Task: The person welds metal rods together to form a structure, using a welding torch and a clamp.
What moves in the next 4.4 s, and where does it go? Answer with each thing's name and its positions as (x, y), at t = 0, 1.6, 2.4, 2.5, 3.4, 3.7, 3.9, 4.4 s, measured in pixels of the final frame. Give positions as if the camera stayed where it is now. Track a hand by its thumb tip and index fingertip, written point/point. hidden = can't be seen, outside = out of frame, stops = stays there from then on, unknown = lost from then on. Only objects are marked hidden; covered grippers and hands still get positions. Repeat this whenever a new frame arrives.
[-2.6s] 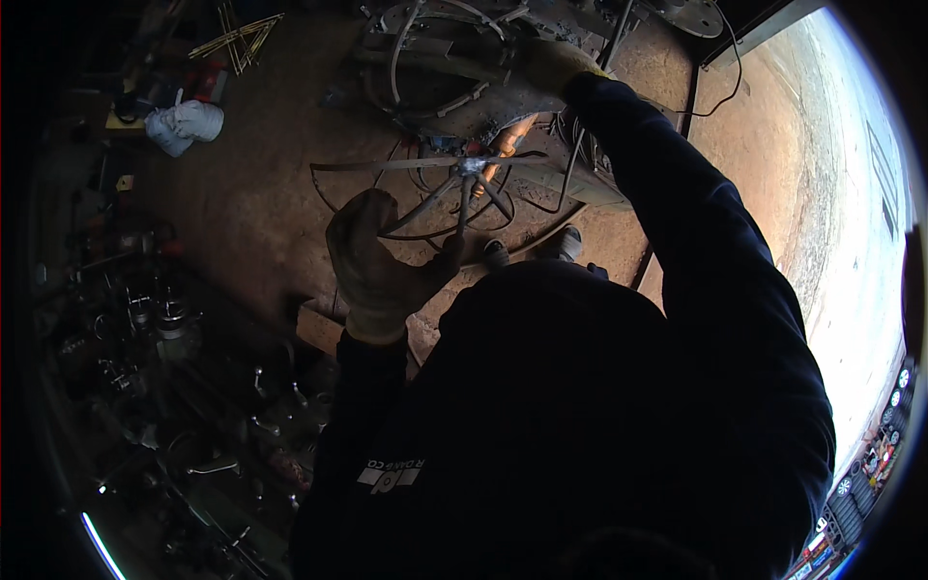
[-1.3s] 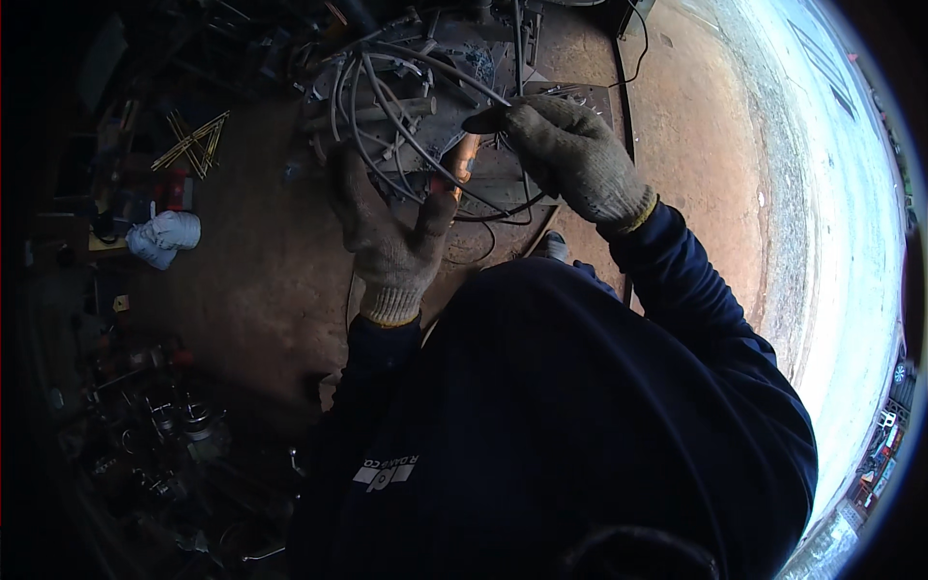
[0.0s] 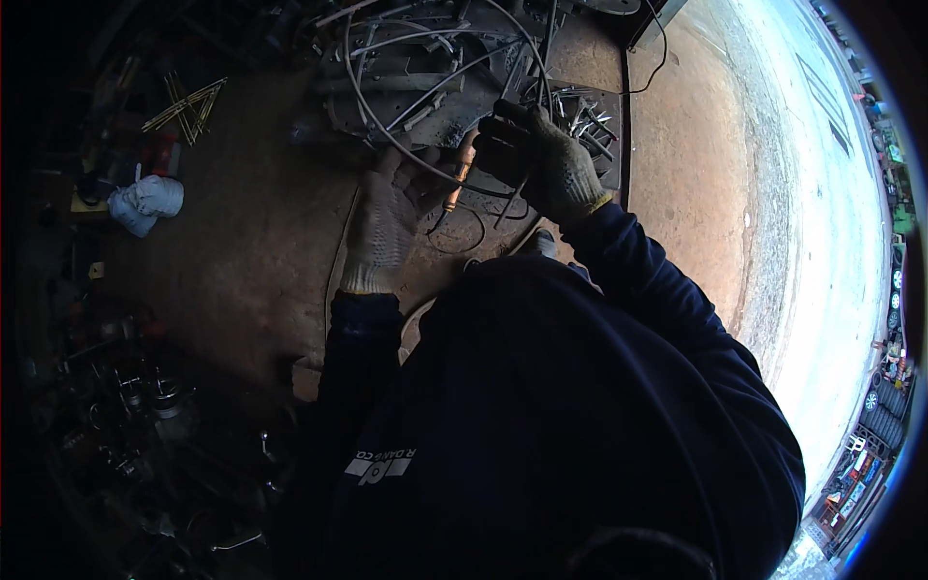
round spoked metal rod frame: (442, 90) (426, 109) (444, 95) (446, 99) (462, 98) (447, 109) (451, 110) (471, 114)
black welding electrode holder: hidden hidden hidden hidden hidden hidden (704, 53) (623, 216)
left hand: (366, 163)/(412, 135) (372, 77)/(371, 87) (380, 86)/(386, 70) (378, 89)/(383, 72) (414, 73)/(419, 56) (396, 74)/(407, 54) (397, 75)/(407, 53) (430, 74)/(439, 50)
right hand: (542, 106)/(495, 111) (455, 207)/(453, 169) (533, 120)/(517, 114) (545, 98)/(530, 93) outside unknown

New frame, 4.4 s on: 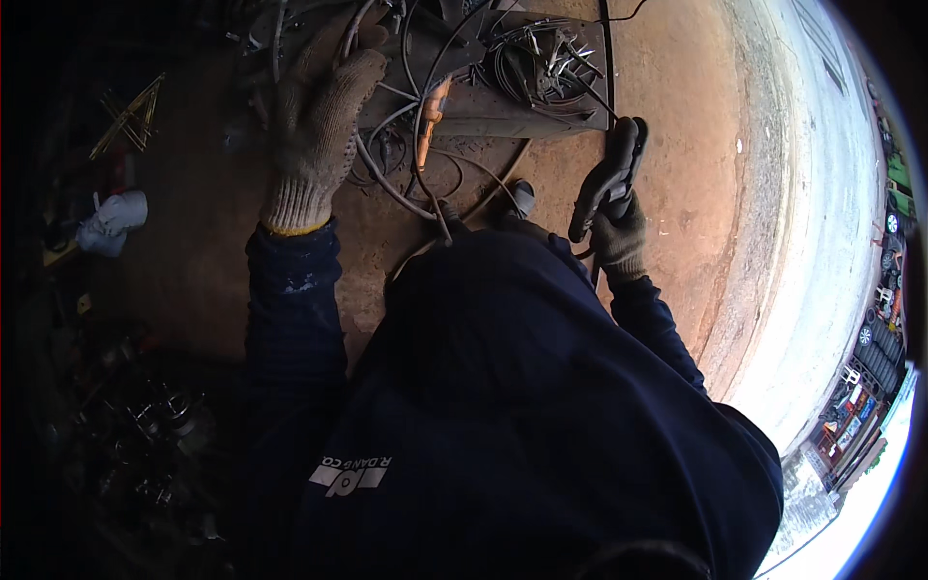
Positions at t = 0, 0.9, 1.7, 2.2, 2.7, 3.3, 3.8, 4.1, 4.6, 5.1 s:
round spoked metal rod frame: (415, 101) (461, 82) (459, 82) (459, 92) (453, 93) (451, 94) (437, 96) (453, 90) (453, 85) (443, 92)
black welding electrode holder: (615, 177) (618, 114) (533, 157) (494, 165) (488, 164) (484, 163) (484, 160) (493, 160) (486, 157) (486, 156)
left hand: (348, 65)/(359, 22) (451, 69)/(430, 18) (410, 54)/(405, 22) (364, 58)/(362, 16) (373, 64)/(360, 22) (385, 56)/(370, 19) (322, 97)/(296, 52) (337, 62)/(349, 19) (386, 46)/(378, 10) (368, 69)/(343, 34)
right hand: (591, 207)/(603, 187) (607, 134)/(603, 129) (538, 196)/(537, 169) (502, 203)/(508, 178) (499, 204)/(504, 178) (498, 203)/(503, 176) (499, 201)/(498, 177) (500, 195)/(498, 177) stops

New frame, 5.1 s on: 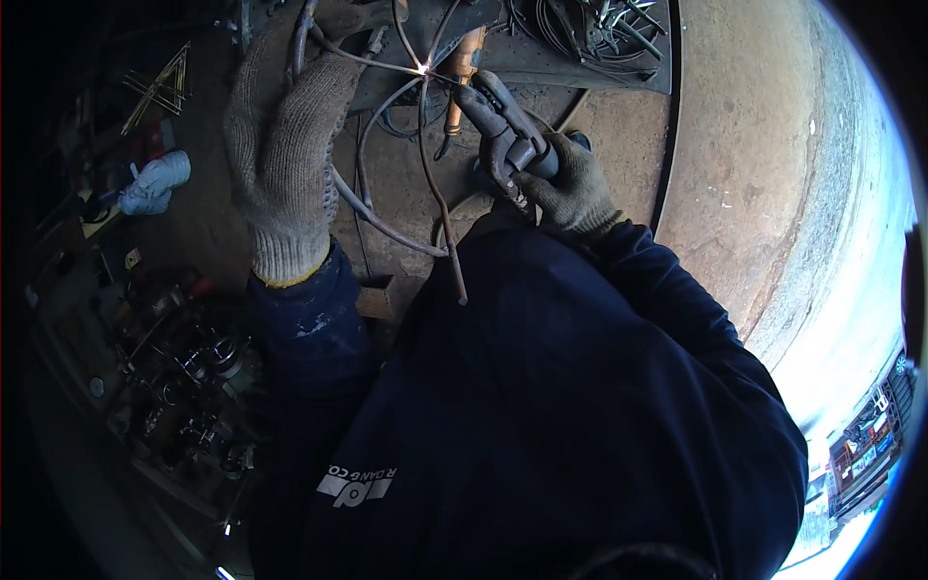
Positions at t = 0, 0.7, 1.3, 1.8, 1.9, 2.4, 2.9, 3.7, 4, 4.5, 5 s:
round spoked metal rod frame: (422, 80) (426, 79) (434, 76) (427, 77) (429, 75) (433, 76) (431, 73) hidden hidden (440, 72) (437, 74)
left hand: (311, 79)/(286, 34) (311, 86)/(306, 22) (327, 53)/outside (302, 94)/(284, 63) (295, 97)/(279, 66) (328, 52)/outside (332, 36)/outside unknown
right hand: (516, 179)/(527, 150) (528, 180)/(541, 146) (521, 180)/(535, 149) (518, 177)/(531, 144) (519, 177)/(529, 144) (525, 176)/(537, 142) (519, 179)/(534, 143) (528, 168)/(525, 147) (527, 170)/(538, 134) (520, 172)/(533, 138) (519, 172)/(530, 140)

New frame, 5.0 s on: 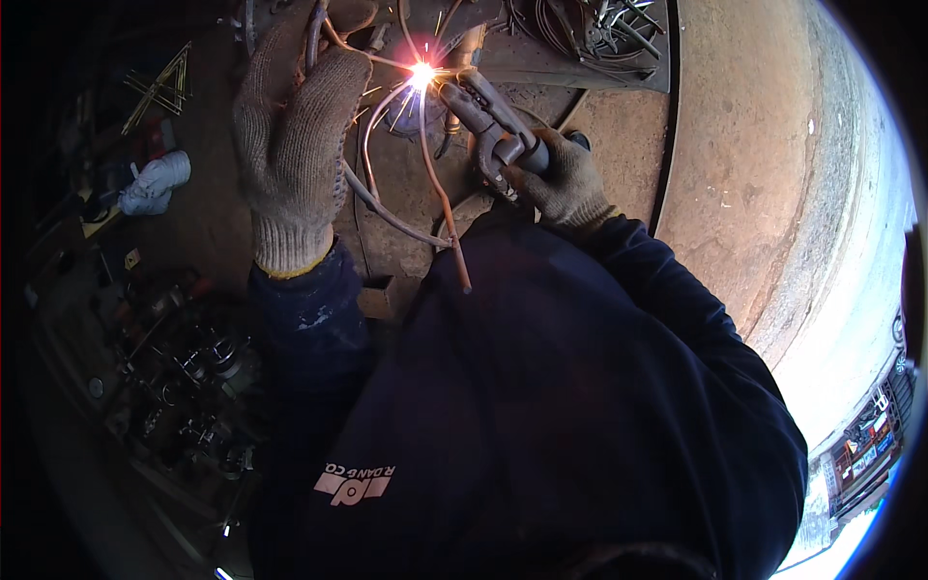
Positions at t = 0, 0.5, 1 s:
black welding electrode holder: (497, 129) (515, 124) (501, 129)
left hand: (333, 48)/outside (315, 67)/(315, 3) (309, 55)/(310, 3)

